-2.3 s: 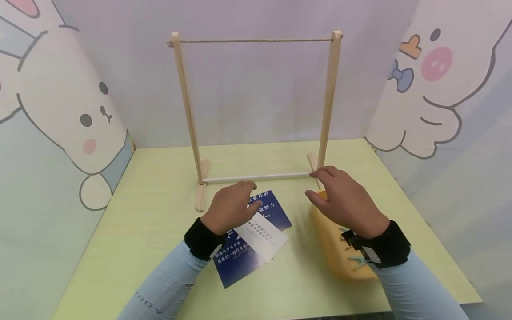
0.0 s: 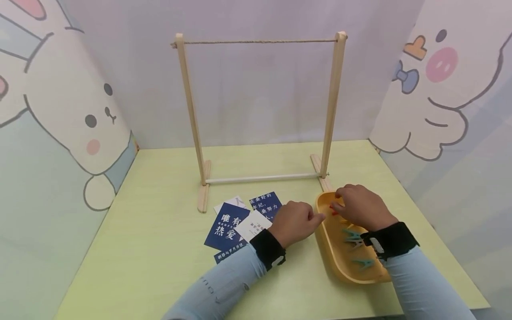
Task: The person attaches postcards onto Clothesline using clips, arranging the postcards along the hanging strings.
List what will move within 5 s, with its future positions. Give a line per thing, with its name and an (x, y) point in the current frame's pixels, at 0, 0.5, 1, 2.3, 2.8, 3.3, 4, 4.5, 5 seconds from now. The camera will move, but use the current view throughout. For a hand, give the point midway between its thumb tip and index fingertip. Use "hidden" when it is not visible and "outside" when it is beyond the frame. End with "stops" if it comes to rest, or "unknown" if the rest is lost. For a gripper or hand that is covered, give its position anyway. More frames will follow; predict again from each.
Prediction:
left hand: (319, 222) (320, 224) (322, 227) (322, 227) (323, 227) (315, 221) (302, 224) (292, 230) (282, 234)

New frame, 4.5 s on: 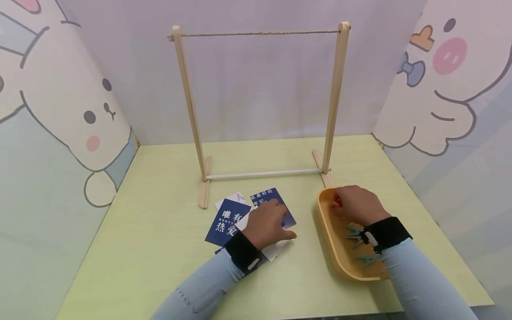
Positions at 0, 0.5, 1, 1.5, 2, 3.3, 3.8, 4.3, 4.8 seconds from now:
white postcard with small text: (263, 234) (263, 234) (263, 235) (263, 234) (261, 231) (252, 217) (243, 208) (242, 198) (236, 196)
red clothespin: (338, 200) (338, 199) (339, 197) (338, 194) (339, 192) (338, 192) (334, 190) (329, 186) (322, 180)
left hand: (293, 227) (283, 231) (279, 234) (278, 236) (277, 239) (263, 223) (257, 206) (247, 192) (240, 187)
right hand: (341, 207) (338, 206) (341, 202) (339, 198) (339, 195) (337, 194) (333, 193) (329, 188) (323, 184)

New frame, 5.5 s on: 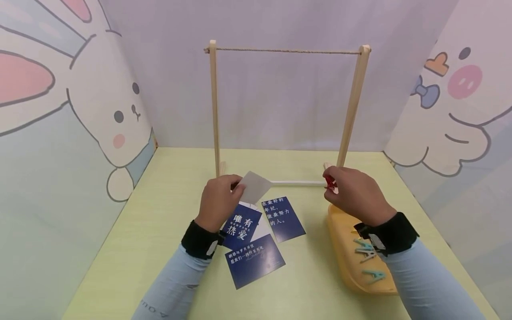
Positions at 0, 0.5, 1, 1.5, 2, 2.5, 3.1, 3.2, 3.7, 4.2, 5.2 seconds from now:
white postcard with small text: (253, 188) (248, 186) (247, 184) (247, 179) (246, 174) (247, 173) (243, 161) (245, 158) (243, 150) (246, 142) (242, 118)
red clothespin: (330, 183) (327, 179) (324, 175) (322, 173) (319, 166) (311, 158) (302, 150) (300, 149) (295, 145) (292, 138) (281, 113)
left hand: (248, 183) (243, 177) (241, 176) (242, 177) (237, 173) (234, 171) (231, 158) (231, 156) (230, 149) (231, 139) (227, 114)
right hand: (329, 186) (327, 180) (323, 178) (322, 176) (320, 171) (313, 162) (306, 154) (304, 153) (298, 149) (297, 143) (288, 116)

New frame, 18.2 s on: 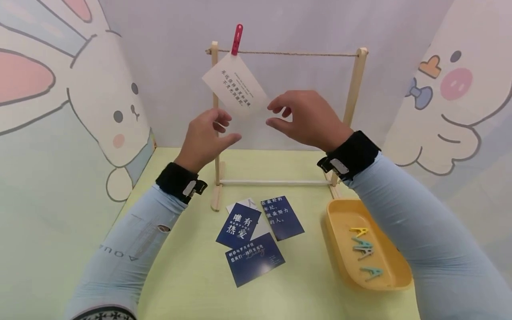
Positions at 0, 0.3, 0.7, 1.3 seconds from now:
left hand: (239, 129) (244, 135) (249, 146) (255, 159)
right hand: (271, 119) (277, 128) (280, 139) (293, 153)

